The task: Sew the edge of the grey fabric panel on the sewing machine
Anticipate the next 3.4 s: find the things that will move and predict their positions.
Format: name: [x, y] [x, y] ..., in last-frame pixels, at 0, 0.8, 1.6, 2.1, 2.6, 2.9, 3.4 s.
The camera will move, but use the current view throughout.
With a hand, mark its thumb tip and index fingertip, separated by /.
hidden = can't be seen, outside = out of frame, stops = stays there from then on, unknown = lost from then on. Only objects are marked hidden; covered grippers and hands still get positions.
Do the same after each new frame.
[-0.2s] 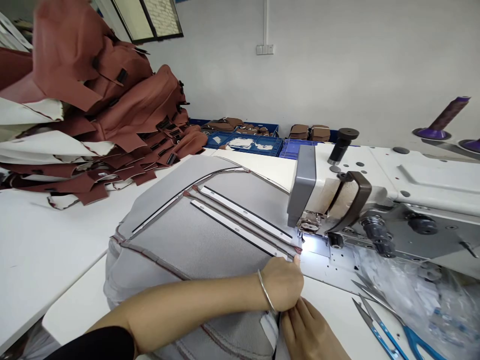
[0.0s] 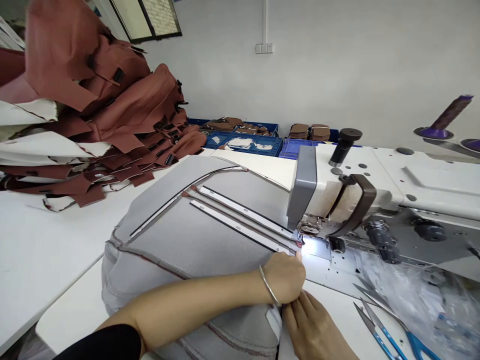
grey fabric panel with white strips: [201, 245] [205, 238] [213, 225] [213, 222] [216, 220] [214, 220] [204, 237]
left hand: [294, 280]/[300, 258] [296, 275]/[298, 258] [297, 262]/[294, 266] [291, 255]/[290, 252] [289, 259]/[289, 255] [289, 263]/[288, 265] [292, 268]/[293, 270]
right hand: [292, 313]/[286, 310] [295, 306]/[285, 296] [297, 297]/[285, 281] [294, 309]/[283, 289] [286, 300]/[273, 285] [293, 327]/[284, 304] [289, 308]/[279, 296]

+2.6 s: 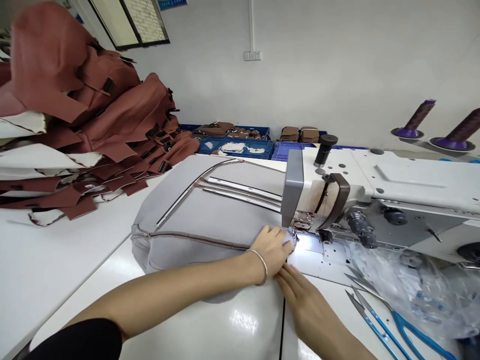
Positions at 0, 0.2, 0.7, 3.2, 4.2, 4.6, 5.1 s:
grey fabric panel with white strips: [214, 222] [212, 223] [202, 240] [202, 274] [213, 277] [221, 259] [214, 273]
left hand: [285, 255]/[285, 252] [285, 259]/[284, 261] [288, 264]/[289, 266] unknown
right hand: [283, 293]/[271, 280] [291, 317]/[282, 297] [286, 300]/[277, 290] [294, 288]/[286, 284] [288, 330]/[277, 320] [292, 295]/[282, 288] [293, 324]/[283, 305]

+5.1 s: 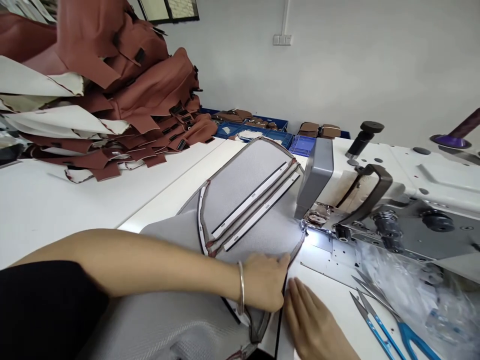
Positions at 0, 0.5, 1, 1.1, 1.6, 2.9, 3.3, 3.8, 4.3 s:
grey fabric panel with white strips: [221, 250] [227, 248] [240, 229] [242, 227] [243, 230] [248, 213] [250, 206] [249, 206] [254, 200]
left hand: [280, 291]/[290, 257] [288, 297]/[300, 258] [294, 268]/[304, 239] [296, 264]/[302, 241] [304, 319]/[306, 297] [298, 261]/[297, 259] [298, 247]/[298, 249] [287, 276]/[294, 255] [289, 262]/[286, 260]
right hand: [292, 311]/[284, 291] [291, 309]/[281, 299] [302, 283]/[288, 272] [302, 281]/[290, 268] [299, 300]/[290, 284] [297, 263]/[291, 254] [299, 254]/[294, 247] [304, 274]/[294, 258] [300, 274]/[295, 271]

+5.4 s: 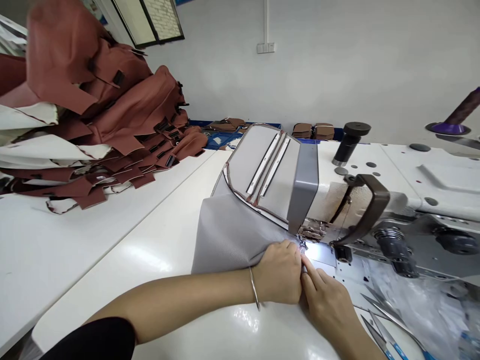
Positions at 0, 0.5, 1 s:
left hand: [298, 278]/[297, 266] [297, 269]/[295, 263] [291, 262]/[300, 253]
right hand: [309, 283]/[303, 278] [311, 283]/[298, 267] [307, 273]/[298, 261]

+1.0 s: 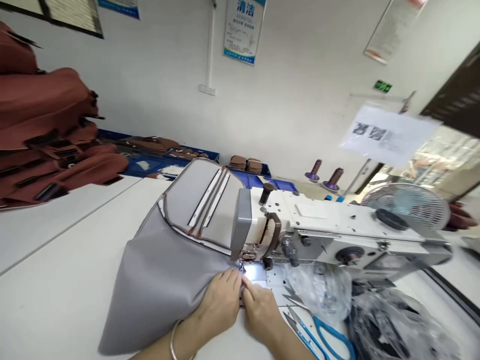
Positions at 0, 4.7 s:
left hand: [233, 294]/[241, 282] [233, 274]/[236, 286]

